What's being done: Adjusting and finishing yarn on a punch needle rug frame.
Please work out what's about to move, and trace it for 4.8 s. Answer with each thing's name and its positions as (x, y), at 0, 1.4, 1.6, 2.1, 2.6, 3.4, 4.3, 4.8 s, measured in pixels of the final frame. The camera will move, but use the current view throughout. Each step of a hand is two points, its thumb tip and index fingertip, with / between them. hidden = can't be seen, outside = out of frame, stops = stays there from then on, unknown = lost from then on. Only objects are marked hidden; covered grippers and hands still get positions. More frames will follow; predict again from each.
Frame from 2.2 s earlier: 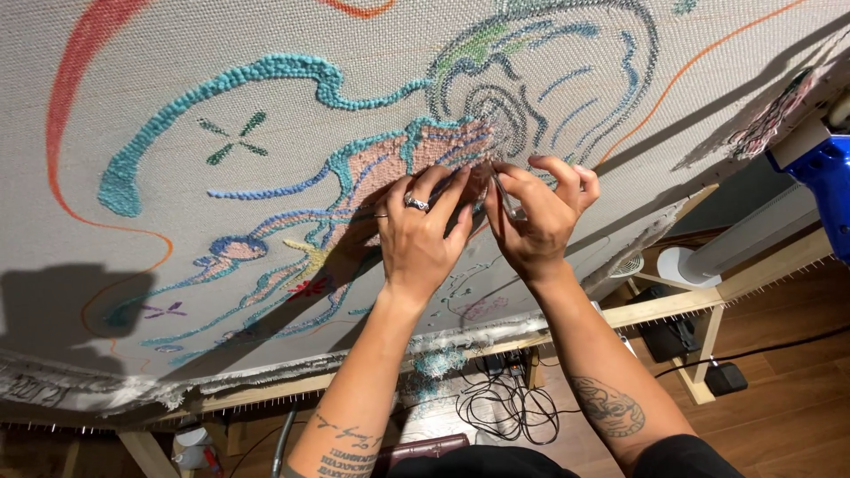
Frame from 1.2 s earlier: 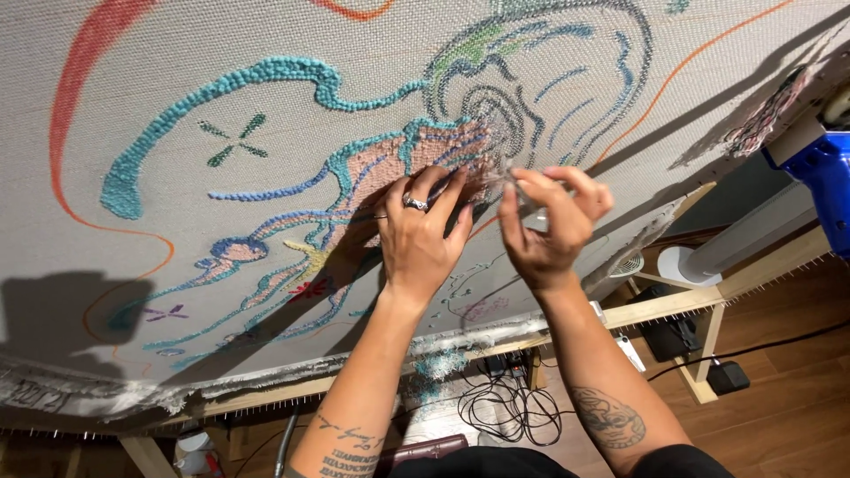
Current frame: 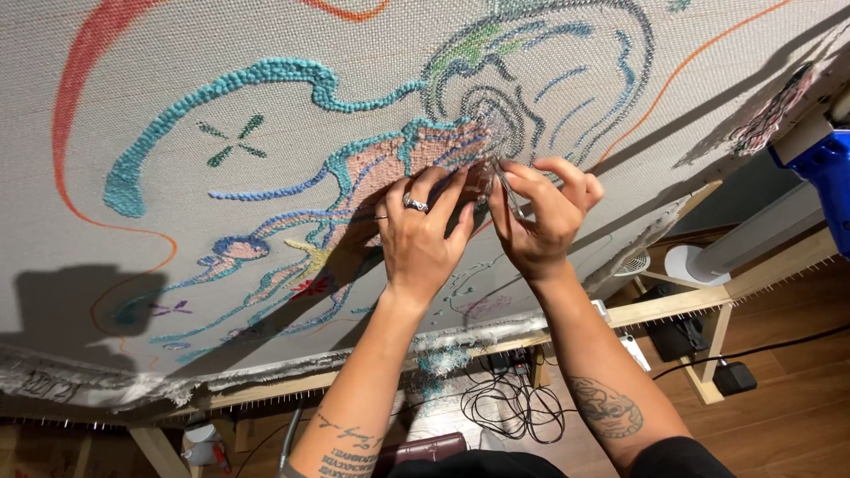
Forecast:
metal tweezers: (507, 194) (617, 187) (623, 190) (550, 196) (535, 203) (530, 202) (553, 203) (534, 204)
left hand: (471, 206)/(465, 174) (519, 181)/(508, 173) (515, 198)/(507, 195) (513, 190)/(501, 186) (511, 222)/(495, 222) (497, 199)/(491, 166) stops
right hand: (492, 173)/(503, 181) (593, 182)/(606, 185) (597, 186)/(612, 186) (544, 186)/(549, 182) (517, 191)/(528, 194) (510, 183)/(518, 189) (537, 185)/(542, 196) (516, 187)/(520, 193)

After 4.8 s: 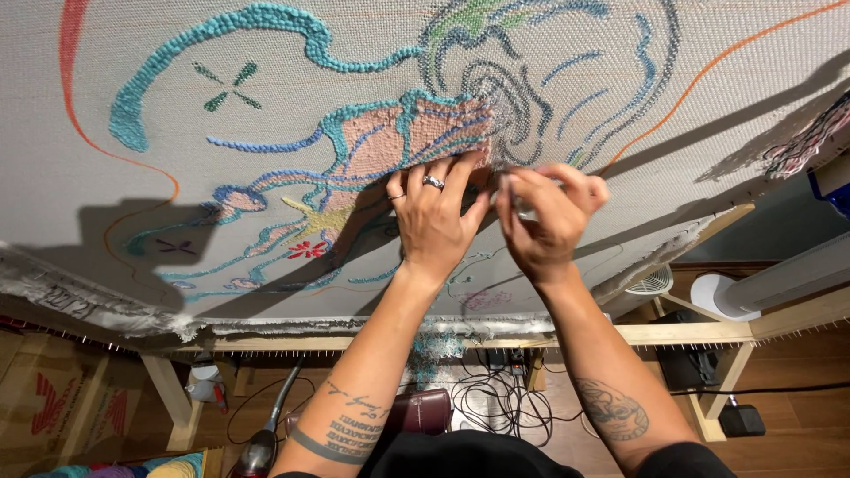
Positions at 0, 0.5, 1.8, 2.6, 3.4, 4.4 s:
metal tweezers: (517, 198) (516, 197) (496, 192) (500, 196) (509, 204) (497, 200)
left hand: (489, 192)/(482, 152) (488, 193)/(481, 152) (482, 205)/(479, 149) (468, 198)/(481, 151) stops
right hand: (501, 178)/(504, 184) (499, 175)/(502, 183) (483, 172)/(488, 183) (486, 172)/(487, 186) (497, 180)/(497, 194) (482, 181)/(491, 190)

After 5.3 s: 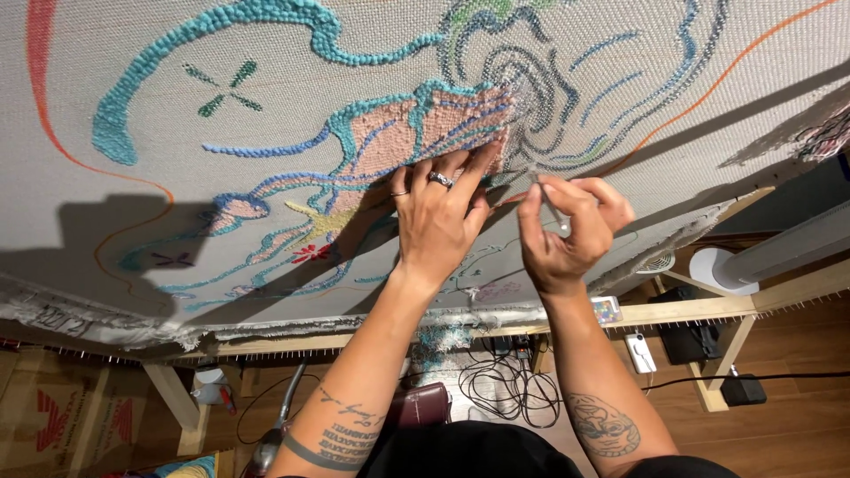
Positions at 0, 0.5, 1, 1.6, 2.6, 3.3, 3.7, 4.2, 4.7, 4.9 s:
metal tweezers: (551, 206) (515, 204) (509, 201) (507, 201) (550, 204) (603, 188) (601, 191) (521, 195) (525, 196) (556, 198)
left hand: (481, 197)/(493, 146) (480, 196)/(492, 147) (479, 196)/(493, 145) (477, 196)/(493, 146) (496, 205)/(495, 147) (554, 194)/(532, 181) (552, 224)/(531, 215) (498, 189)/(508, 153) (498, 181)/(510, 146) (494, 183)/(509, 144)
right hand: (531, 183)/(539, 189) (501, 181)/(502, 193) (494, 183)/(502, 191) (491, 183)/(500, 191) (531, 194)/(539, 196) (592, 192)/(602, 191) (577, 188)/(589, 183) (501, 184)/(511, 183) (507, 179)/(510, 184) (543, 181)/(547, 186)

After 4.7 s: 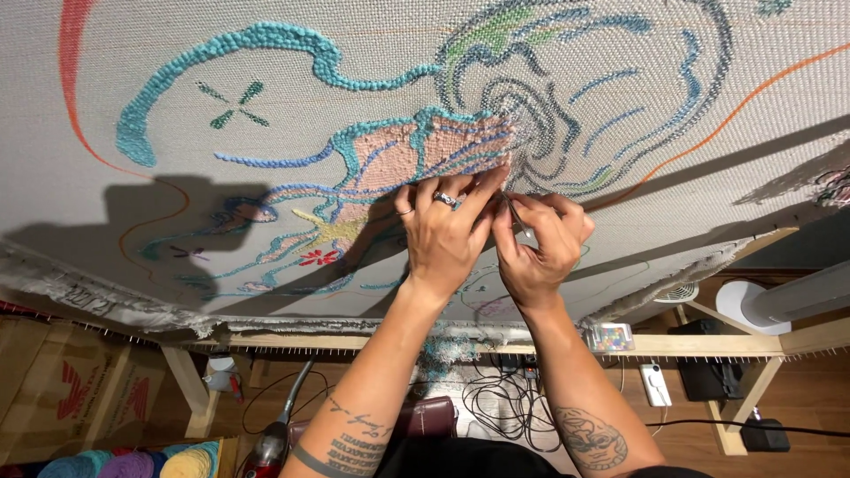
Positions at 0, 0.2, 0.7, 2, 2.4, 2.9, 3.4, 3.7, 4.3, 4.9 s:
metal tweezers: (518, 220) (549, 225) (519, 218) (548, 220) (518, 213) (525, 216) (536, 221) (523, 215) (550, 214) (518, 222)
left hand: (495, 203)/(507, 170) (492, 204)/(507, 168) (492, 211)/(503, 167) (486, 214)/(503, 174) (483, 202)/(505, 167) (485, 200)/(506, 173) (487, 199)/(505, 173) (487, 200)/(505, 173) (493, 220)/(495, 214) (494, 216)/(503, 165)
right hand: (502, 203)/(504, 208) (537, 208)/(540, 213) (505, 198)/(504, 211) (531, 202)/(536, 210) (501, 191)/(509, 208) (503, 197)/(515, 211) (519, 200)/(528, 211) (508, 192)/(514, 213) (529, 212)/(537, 209) (500, 204)/(506, 201)

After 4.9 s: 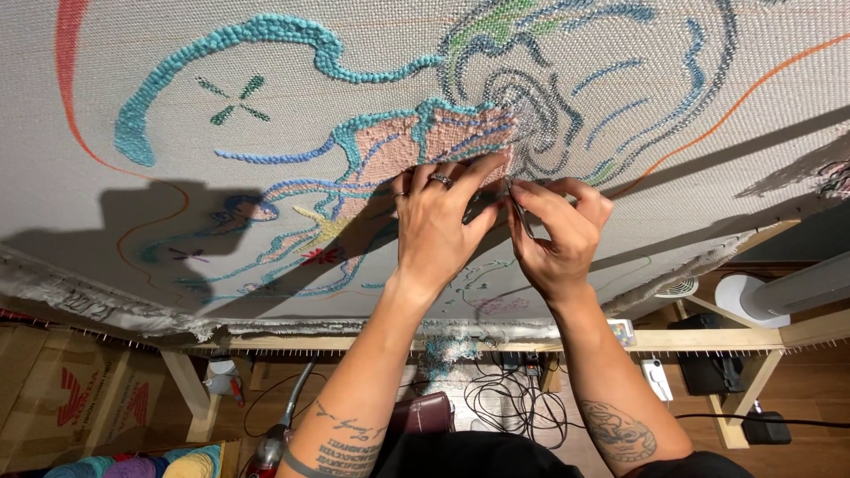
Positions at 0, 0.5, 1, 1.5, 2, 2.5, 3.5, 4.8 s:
metal tweezers: (521, 214) (537, 219) (540, 220) (512, 206) (516, 216) (547, 221) (565, 200) (529, 221)
left hand: (496, 209)/(505, 156) (497, 206)/(506, 151) (496, 209)/(508, 152) (498, 209)/(511, 149) (494, 208)/(508, 151) (492, 210)/(503, 154) (515, 196)/(502, 184) (497, 233)/(491, 229)
right hand: (503, 196)/(509, 193) (517, 197)/(523, 195) (524, 195)/(525, 194) (505, 190)/(505, 189) (504, 199)/(509, 198) (527, 197)/(532, 193) (549, 200)/(544, 192) (514, 209)/(519, 205)

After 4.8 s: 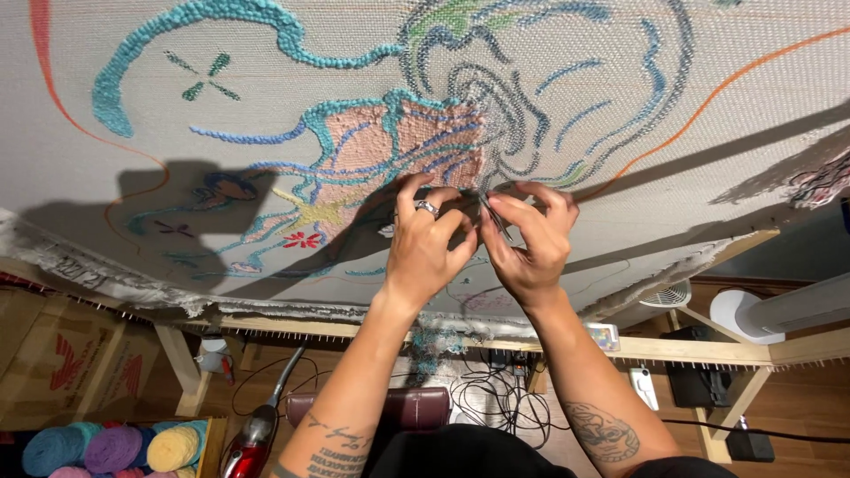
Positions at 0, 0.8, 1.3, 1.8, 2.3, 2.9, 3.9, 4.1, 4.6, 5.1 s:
metal tweezers: (495, 218) (479, 214) (481, 221) (485, 221) (498, 218) (486, 216) (508, 225) (484, 222) (481, 227) (499, 232)
left hand: (471, 229)/(464, 225) (456, 197)/(471, 155) (457, 200)/(472, 154) (458, 201)/(473, 154) (453, 201)/(471, 153) (456, 201)/(472, 149) (453, 207)/(471, 154) stops

